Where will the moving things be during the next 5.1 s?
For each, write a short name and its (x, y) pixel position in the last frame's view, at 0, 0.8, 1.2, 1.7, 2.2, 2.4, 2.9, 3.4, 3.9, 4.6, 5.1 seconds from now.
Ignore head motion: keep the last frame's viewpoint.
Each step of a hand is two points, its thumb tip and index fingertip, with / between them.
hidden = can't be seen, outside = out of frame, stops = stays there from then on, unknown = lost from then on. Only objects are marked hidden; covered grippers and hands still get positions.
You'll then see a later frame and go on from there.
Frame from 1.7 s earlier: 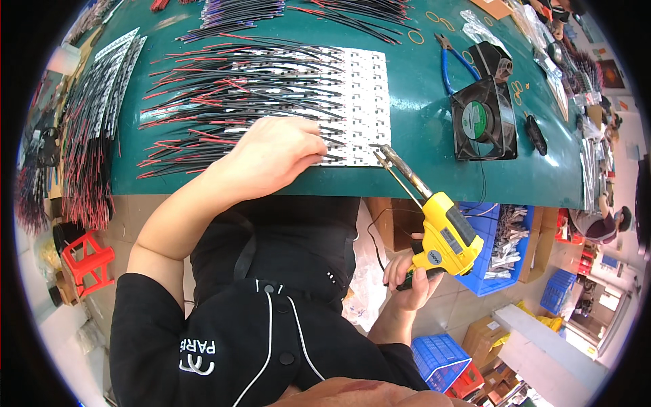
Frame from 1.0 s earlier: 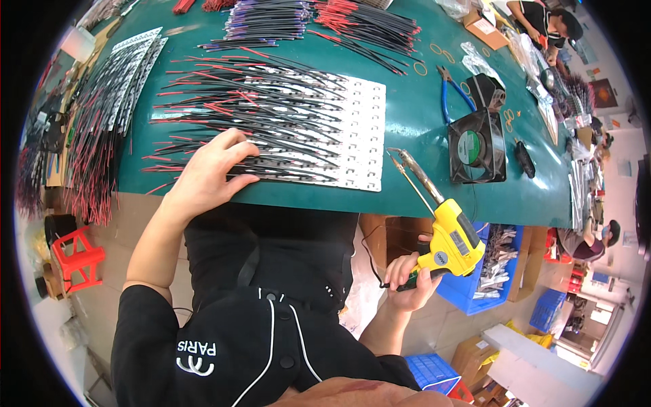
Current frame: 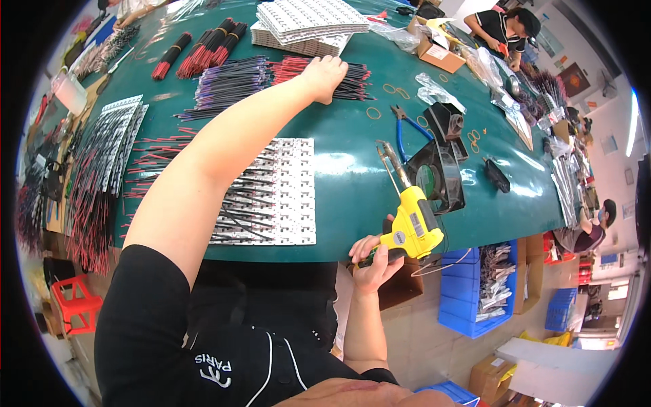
yellow soldering gun: (413, 224) (409, 222) (410, 219) (411, 218) (405, 212) (404, 209) (416, 215) (417, 212) (419, 208) (399, 201) (487, 188)
small bunch of black and red wires: hidden hidden hidden (358, 97) (350, 56) (322, 21) (335, 113) (325, 120) (241, 136) (249, 137) (253, 139)
large pile of black and red wires: (323, 79) (326, 86) (325, 102) stops
left hand: (324, 93)/(342, 69) (318, 103)/(318, 73) (325, 122)/(343, 84) (358, 113)/(361, 104) (346, 64)/(350, 57) (327, 27)/(330, 24) (337, 79)/(348, 80) (336, 75)/(342, 87) (288, 135)/(292, 114) (285, 137)/(280, 133) (285, 132)/(285, 124)
right hand: (384, 243)/(391, 217) (380, 240)/(387, 215) (381, 238)/(389, 214) (380, 238)/(390, 213) (374, 234)/(377, 228) (374, 232)/(378, 218) (384, 232)/(389, 220) (384, 228)/(392, 210) (391, 225)/(398, 205) (382, 229)/(377, 206) (463, 222)/(450, 183)

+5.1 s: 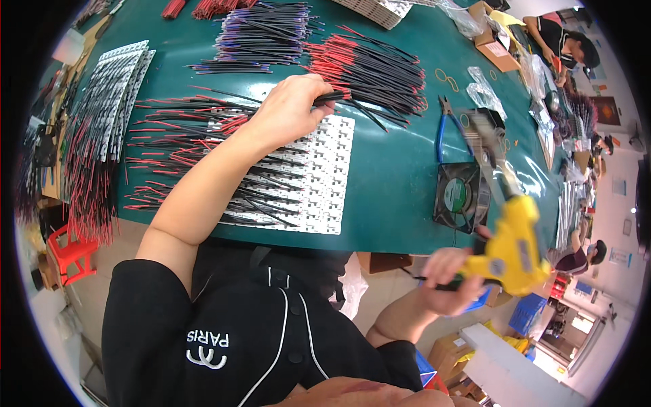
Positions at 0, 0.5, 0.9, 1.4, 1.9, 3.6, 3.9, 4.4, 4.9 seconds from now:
yellow soldering gun: (512, 251) (414, 189) (408, 189) (403, 188) (401, 188) (408, 193) (406, 193) (404, 193) (418, 208)
small bunch of black and red wires: (287, 109) (289, 110) (288, 111) (288, 112) (289, 111) (288, 110) (289, 109) (290, 111) (277, 85)
left hand: (327, 108)/(328, 99) (330, 110)/(331, 101) (329, 114)/(328, 102) (329, 115)/(328, 102) (330, 116)/(329, 103) (328, 115)/(326, 105) (329, 116)/(328, 104) (331, 120)/(331, 107) (321, 70)/(320, 61)
right hand: (483, 274)/(483, 227) (393, 216)/(391, 187) (384, 216)/(379, 201) (379, 215)/(377, 201) (376, 215)/(376, 195) (386, 218)/(379, 203) (382, 221)/(378, 206) (382, 220)/(379, 199) (396, 234)/(389, 203)

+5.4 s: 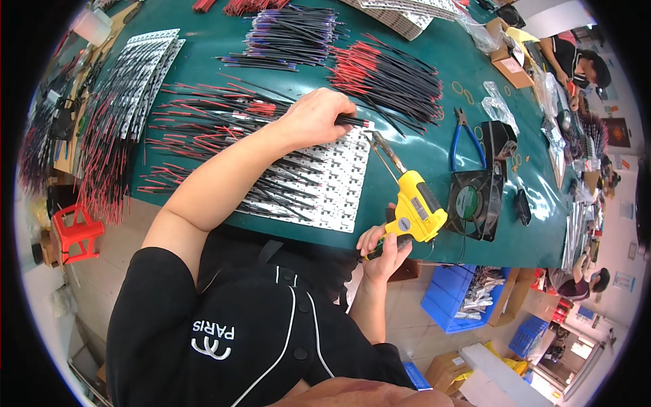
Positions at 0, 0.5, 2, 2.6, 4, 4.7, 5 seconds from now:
right hand: (393, 231)/(393, 205) (389, 231)/(386, 216) (386, 229)/(385, 216) (388, 232)/(385, 219) (384, 228)/(386, 204) (387, 233)/(384, 216) (386, 232)/(383, 218)

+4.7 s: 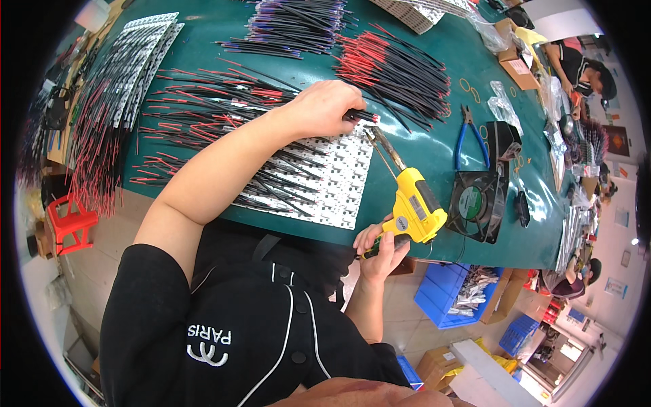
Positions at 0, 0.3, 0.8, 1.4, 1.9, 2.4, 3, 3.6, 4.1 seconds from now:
yellow soldering gun: (415, 207) (415, 205) (412, 204) (411, 207) (410, 206) (437, 225) (425, 215) (415, 218) (409, 219)
small bunch of black and red wires: (315, 108) (314, 107) (313, 106) (311, 106) (311, 106) (314, 106) (303, 83) (312, 120) (312, 122)
left hand: (350, 123)/(355, 110) (350, 124)/(357, 111) (354, 124)/(359, 111) (351, 124)/(359, 110) (351, 125)/(359, 111) (353, 124)/(357, 111) (358, 66)/(373, 49) (351, 131)/(351, 118) (346, 134)/(347, 122)
right hand: (389, 231)/(387, 214) (388, 230)/(385, 215) (387, 229)/(384, 214) (385, 233)/(384, 217) (382, 231)/(383, 218) (402, 234)/(417, 213) (403, 233)/(399, 205) (389, 235)/(394, 211) (384, 237)/(384, 226)

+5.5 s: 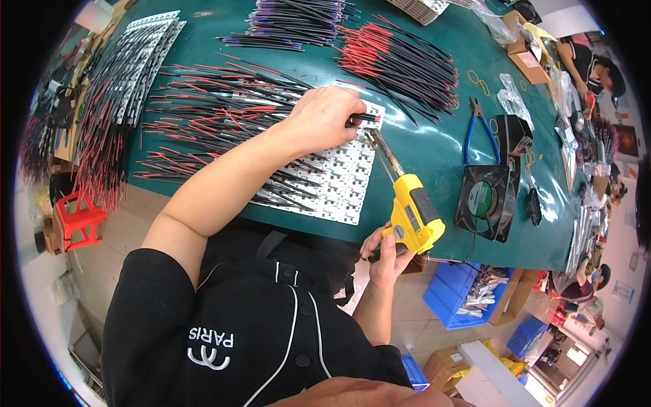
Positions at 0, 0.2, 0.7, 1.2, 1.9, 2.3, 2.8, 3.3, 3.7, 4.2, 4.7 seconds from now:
yellow soldering gun: (414, 214) (412, 212) (422, 216) (418, 216) (430, 221) (406, 208) (408, 205) (426, 221) (426, 217) (428, 215) (429, 235)
small bunch of black and red wires: (315, 116) (315, 116) (316, 115) (317, 111) (322, 110) (312, 102) (268, 73) (316, 124) (308, 128) stops
left hand: (351, 128)/(351, 118) (351, 129)/(357, 117) (351, 128)/(353, 117) (352, 125)/(354, 115) (357, 124)/(356, 113) (346, 108)/(345, 102) (309, 45)/(324, 35) (351, 138)/(354, 126) stops
right hand: (385, 233)/(388, 223) (384, 231)/(387, 222) (397, 233)/(396, 214) (389, 234)/(391, 222) (402, 237)/(403, 211) (381, 228)/(382, 220) (387, 227)/(387, 212) (397, 235)/(404, 211) (397, 234)/(406, 209) (400, 232)/(404, 208) (400, 253)/(405, 223)

